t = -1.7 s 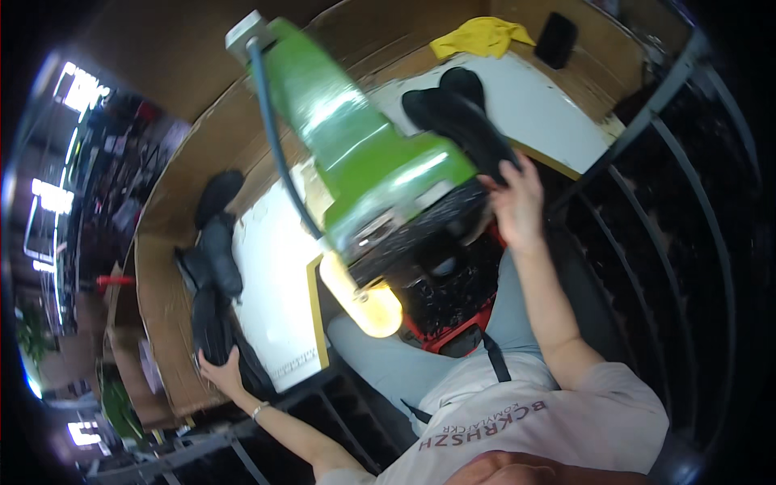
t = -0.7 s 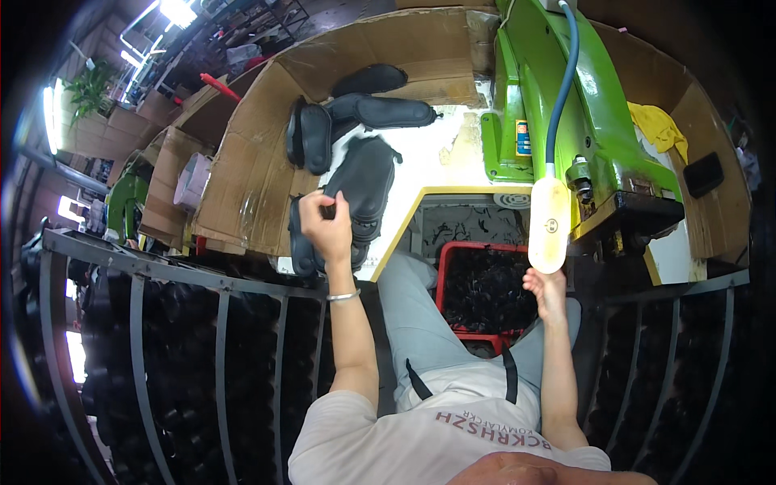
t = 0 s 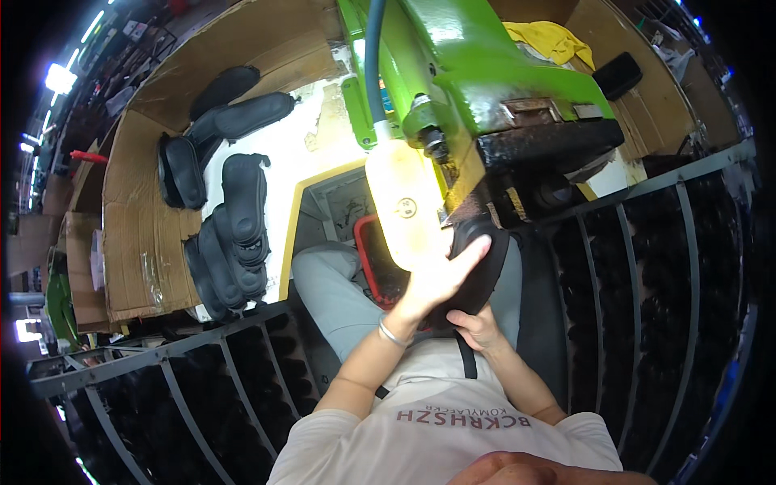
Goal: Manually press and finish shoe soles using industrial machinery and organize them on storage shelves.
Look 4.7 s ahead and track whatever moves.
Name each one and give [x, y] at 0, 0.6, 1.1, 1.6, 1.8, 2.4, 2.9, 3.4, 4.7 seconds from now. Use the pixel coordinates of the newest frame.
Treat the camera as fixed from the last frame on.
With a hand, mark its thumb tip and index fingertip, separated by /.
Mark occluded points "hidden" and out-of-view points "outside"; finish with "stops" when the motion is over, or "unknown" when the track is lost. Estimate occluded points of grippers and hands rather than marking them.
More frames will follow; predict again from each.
black rubber shoe sole: [470, 273] [473, 250] [439, 274] [482, 278] [501, 258] [409, 278] [472, 273] [480, 252] hidden
black rubber shoe sole: [245, 200] [245, 200] [245, 200] [245, 200] [245, 200] [245, 200] [245, 200] [245, 200] [264, 193]
left hand: [476, 247]/[471, 243] [438, 252]/[429, 236] [413, 303]/[411, 281] [449, 260]/[439, 242] [448, 250]/[444, 239] [376, 285]/[365, 276] [460, 247]/[453, 242] [433, 260]/[423, 243] [262, 245]/[248, 225]
right hand: [451, 315]/[451, 283] [533, 235]/[541, 210] [455, 241]/[461, 207] [514, 309]/[517, 291] [555, 244]/[558, 228] [454, 239]/[461, 211] [473, 298]/[479, 283] [527, 216]/[538, 206] [526, 169]/[537, 157]

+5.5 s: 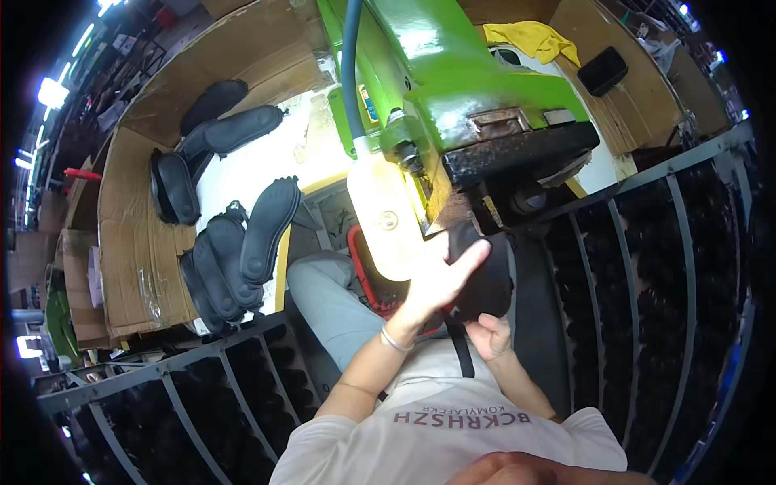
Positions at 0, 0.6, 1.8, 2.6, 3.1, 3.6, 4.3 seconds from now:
black rubber shoe sole: [480, 273] [478, 249] [488, 261] [432, 263] [428, 268] [446, 272] [435, 267]
left hand: [484, 257]/[478, 249] [436, 253]/[427, 234] [444, 258]/[435, 245] [382, 287]/[370, 274] [375, 283]/[364, 272] [423, 294]/[412, 288] [380, 275]/[373, 268]
right hand: [479, 321]/[475, 290] [536, 223]/[539, 201] [521, 288]/[524, 267] [480, 236]/[483, 221] [480, 233]/[481, 214] [478, 239]/[484, 213] [481, 232]/[490, 226]

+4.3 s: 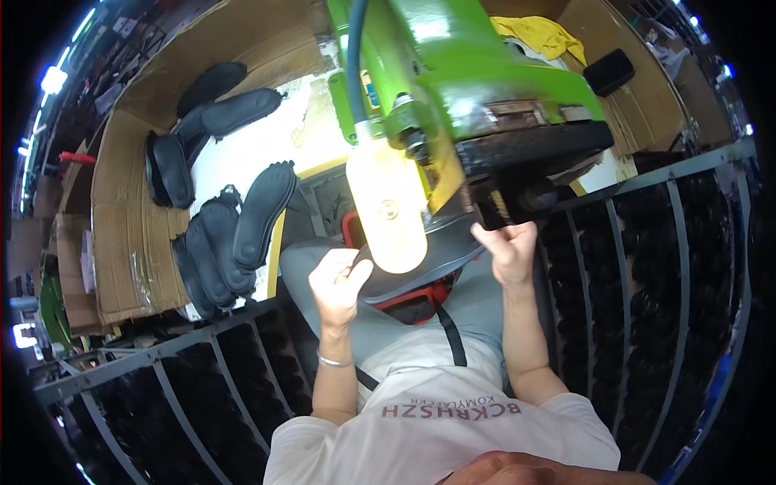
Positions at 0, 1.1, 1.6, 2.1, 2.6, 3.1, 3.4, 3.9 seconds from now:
black rubber shoe sole: [427, 257] [473, 72] hidden hidden hidden hidden hidden hidden
black rubber shoe sole: [263, 215] [244, 224] [452, 272] [469, 266] [439, 246] [435, 268] [477, 266] [453, 245]
left hand: [371, 263]/[364, 256] [255, 244]/[229, 225] [440, 276]/[419, 237] [439, 253]/[433, 252] [392, 253]/[382, 234] [436, 247]/[430, 231] [437, 254]/[431, 238] [414, 249]/[407, 228]
right hand: [475, 223]/[485, 218] [489, 98]/[495, 97] [456, 311]/[454, 283] [482, 310]/[485, 280] [496, 232]/[502, 209] [444, 241]/[454, 217] [510, 295]/[511, 276] [517, 205]/[514, 184]

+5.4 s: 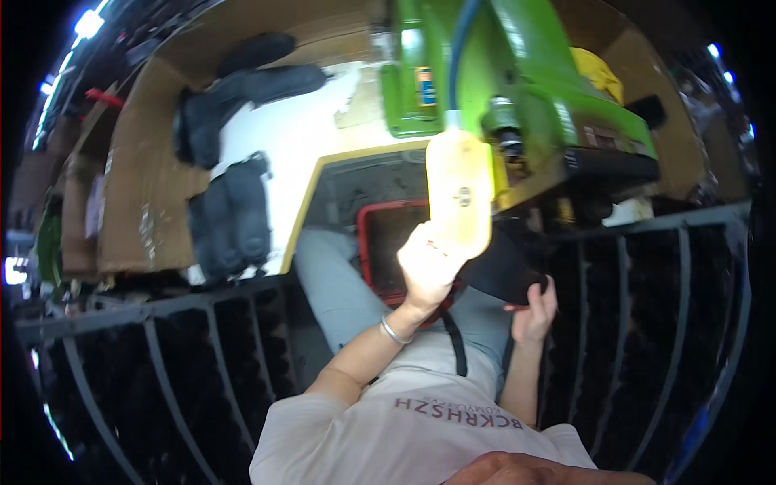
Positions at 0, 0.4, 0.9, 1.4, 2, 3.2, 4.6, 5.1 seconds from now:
black rubber shoe sole: [500, 267] [573, 240] [576, 102] [573, 91] stops
black rubber shoe sole: [249, 212] [251, 201] [333, 232] [491, 281] [516, 267] [506, 272] [547, 205] [539, 87]
left hand: [469, 240]/[458, 231] [272, 227]/[244, 210] [345, 257]/[305, 213] [497, 259]/[494, 249] [477, 254]/[473, 243] [470, 243]/[467, 234] [550, 236]/[542, 208] [527, 92]/[518, 74]
right hand: [538, 283]/[537, 268] [574, 261]/[574, 251] [567, 118]/[583, 120] [472, 322]/[473, 301] [557, 281]/[564, 255] [514, 311]/[514, 292] [574, 254]/[575, 254] [560, 108]/[564, 91]

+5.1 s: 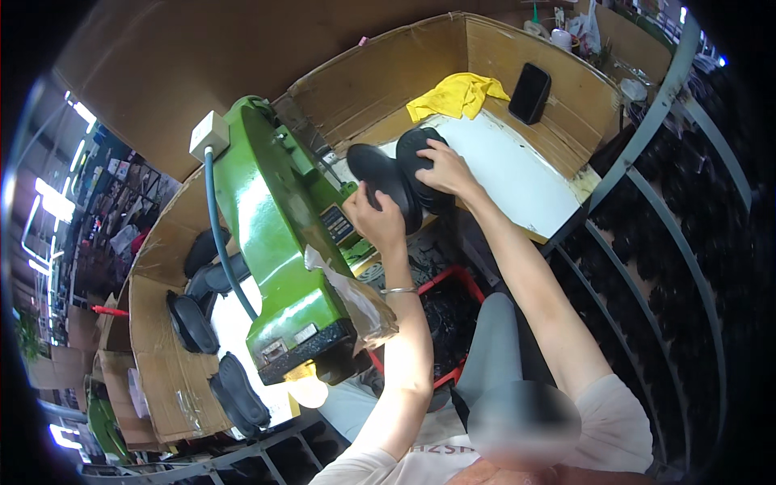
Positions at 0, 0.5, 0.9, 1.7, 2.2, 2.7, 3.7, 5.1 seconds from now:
black rubber shoe sole: [244, 389] [244, 389] [247, 387] [424, 366] [432, 349] [372, 375] [403, 378] [410, 355]
left hand: [381, 192]/[364, 182] [357, 309]/[337, 305] [273, 400]/[243, 401] [415, 344]/[413, 340] [405, 354]/[397, 351] [357, 389]/[347, 377] [413, 357]/[407, 349] [387, 358]/[375, 346]
right hand: [424, 174]/[423, 152] [466, 195]/[468, 171] [435, 309]/[432, 298] [436, 399]/[431, 369] [485, 333]/[491, 307] [411, 344]/[412, 320] [421, 330]/[426, 313] [457, 300]/[457, 280]

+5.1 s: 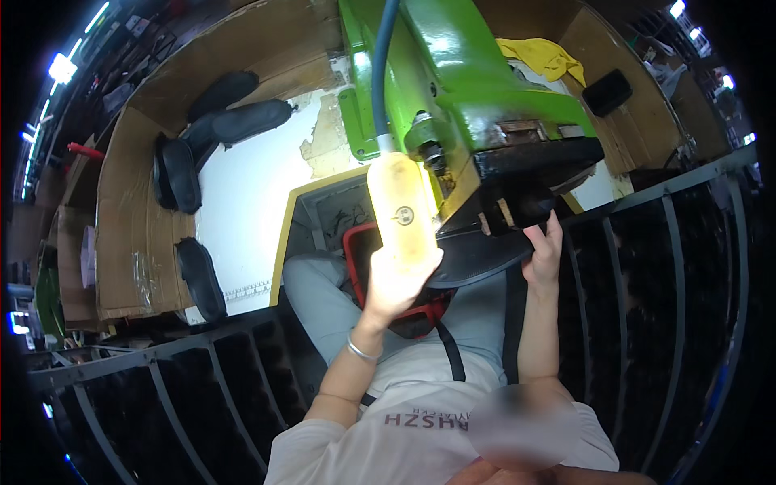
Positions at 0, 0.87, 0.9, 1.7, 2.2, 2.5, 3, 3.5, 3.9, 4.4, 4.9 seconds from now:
black rubber shoe sole: [479, 256] [453, 281] [453, 282] [419, 273] [432, 279] [576, 178] [515, 91] [511, 72] hidden hidden hidden
black rubber shoe sole: [201, 280] [201, 280] [201, 280] [201, 280] [201, 280] [201, 274] [300, 278] [463, 285] [482, 278] [453, 253] [495, 238]
left hand: [435, 256]/[427, 238] [455, 260]/[449, 251] [456, 260]/[451, 251] [380, 290]/[369, 280] [400, 318]/[387, 302] [223, 292]/[191, 288] [295, 302]/[261, 277] [461, 270]/[456, 262] [440, 260]/[437, 252] [408, 264]/[403, 245] [457, 251]/[441, 235]
right hand: [523, 222]/[526, 204] [447, 307]/[454, 281] [449, 317]/[453, 291] [466, 245]/[474, 229] [433, 282]/[449, 258] [573, 181]/[573, 175] [519, 95]/[535, 91] [451, 325]/[449, 306] [506, 308]/[512, 277] [512, 229]/[511, 206] [549, 205]/[561, 191]

